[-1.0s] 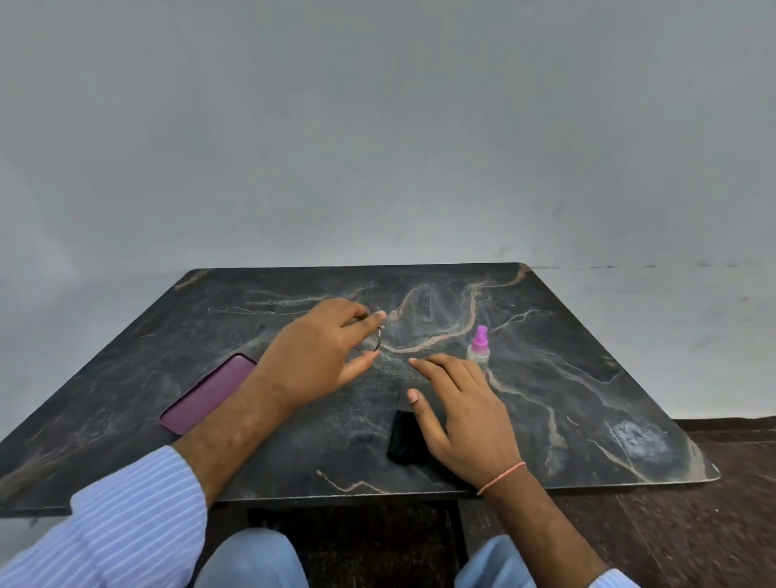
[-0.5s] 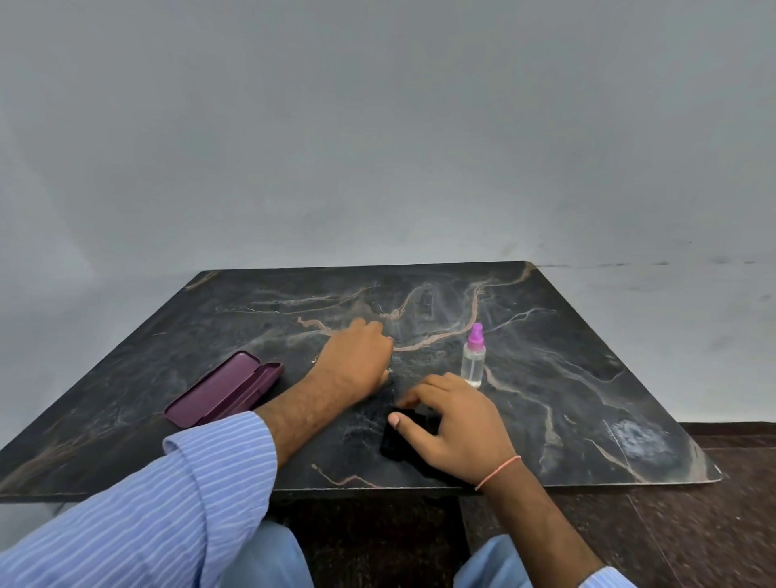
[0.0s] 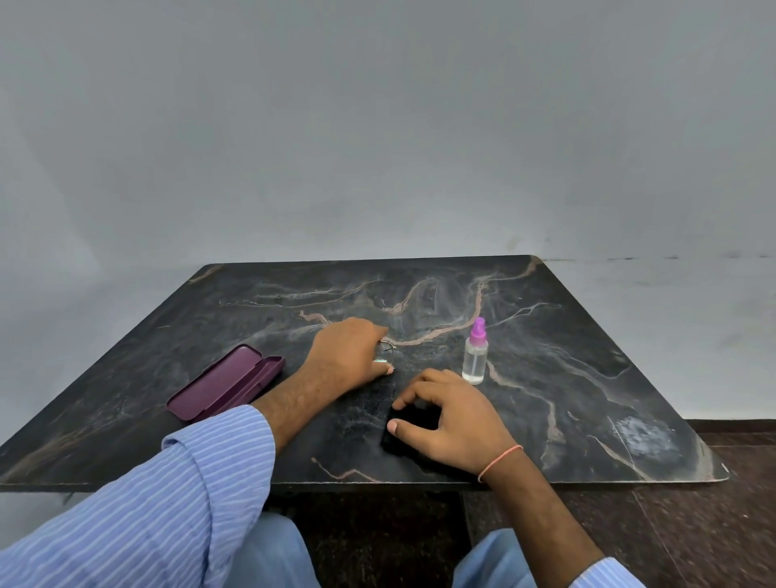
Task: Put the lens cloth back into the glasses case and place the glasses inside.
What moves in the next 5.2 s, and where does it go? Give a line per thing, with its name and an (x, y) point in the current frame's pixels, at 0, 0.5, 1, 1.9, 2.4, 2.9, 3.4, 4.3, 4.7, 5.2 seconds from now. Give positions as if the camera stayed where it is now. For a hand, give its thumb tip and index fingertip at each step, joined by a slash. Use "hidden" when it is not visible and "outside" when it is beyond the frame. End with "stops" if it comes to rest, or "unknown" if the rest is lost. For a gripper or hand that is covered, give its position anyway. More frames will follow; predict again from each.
thin metal-framed glasses: (377, 352) (370, 352) (362, 364) (362, 364) (362, 364) (362, 364) (362, 364) (366, 361) stops
black lens cloth: (415, 424) (415, 424) (416, 425) (273, 396) (227, 362) (243, 386) (239, 395) stops
left hand: (392, 362)/(381, 329) (395, 370)/(378, 323) (358, 355)/(357, 334) (277, 388)/(284, 386) (213, 380)/(217, 384) (220, 409)/(207, 428) (217, 418)/(201, 412) (212, 427)/(208, 404) (205, 417)/(204, 397) (212, 429)/(201, 365)
right hand: (389, 424)/(396, 409) (387, 431)/(395, 408) (409, 430)/(407, 425) (276, 342)/(280, 349) (237, 342)/(237, 340) (265, 365)/(268, 357) (267, 384)/(265, 369) (285, 360)/(289, 360) (358, 367)/(357, 343) (364, 369)/(362, 356)

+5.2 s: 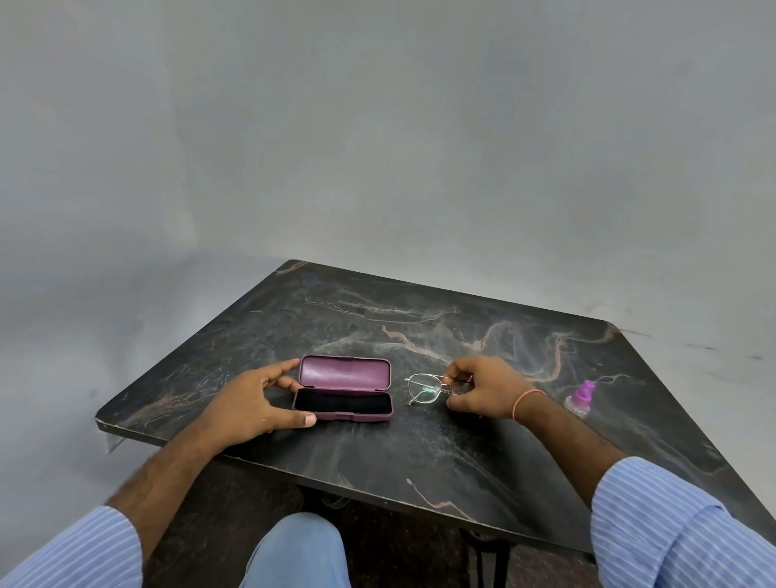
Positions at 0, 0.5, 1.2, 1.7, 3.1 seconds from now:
thin metal-framed glasses: (440, 389) (451, 374) (443, 418) (441, 419) hidden
black lens cloth: (343, 402) (407, 412) hidden hidden hidden
purple glasses case: (344, 389) (413, 398) (452, 402) (457, 402) (461, 423)
left hand: (312, 425)/(302, 360) (378, 432)/(371, 360) (422, 440)/(411, 370) (424, 440)/(416, 371) (428, 428)/(416, 403)
right hand: (452, 401)/(450, 388) (457, 398)/(454, 371) (452, 423)/(448, 401) (457, 423)/(453, 397) (471, 437)/(467, 408)

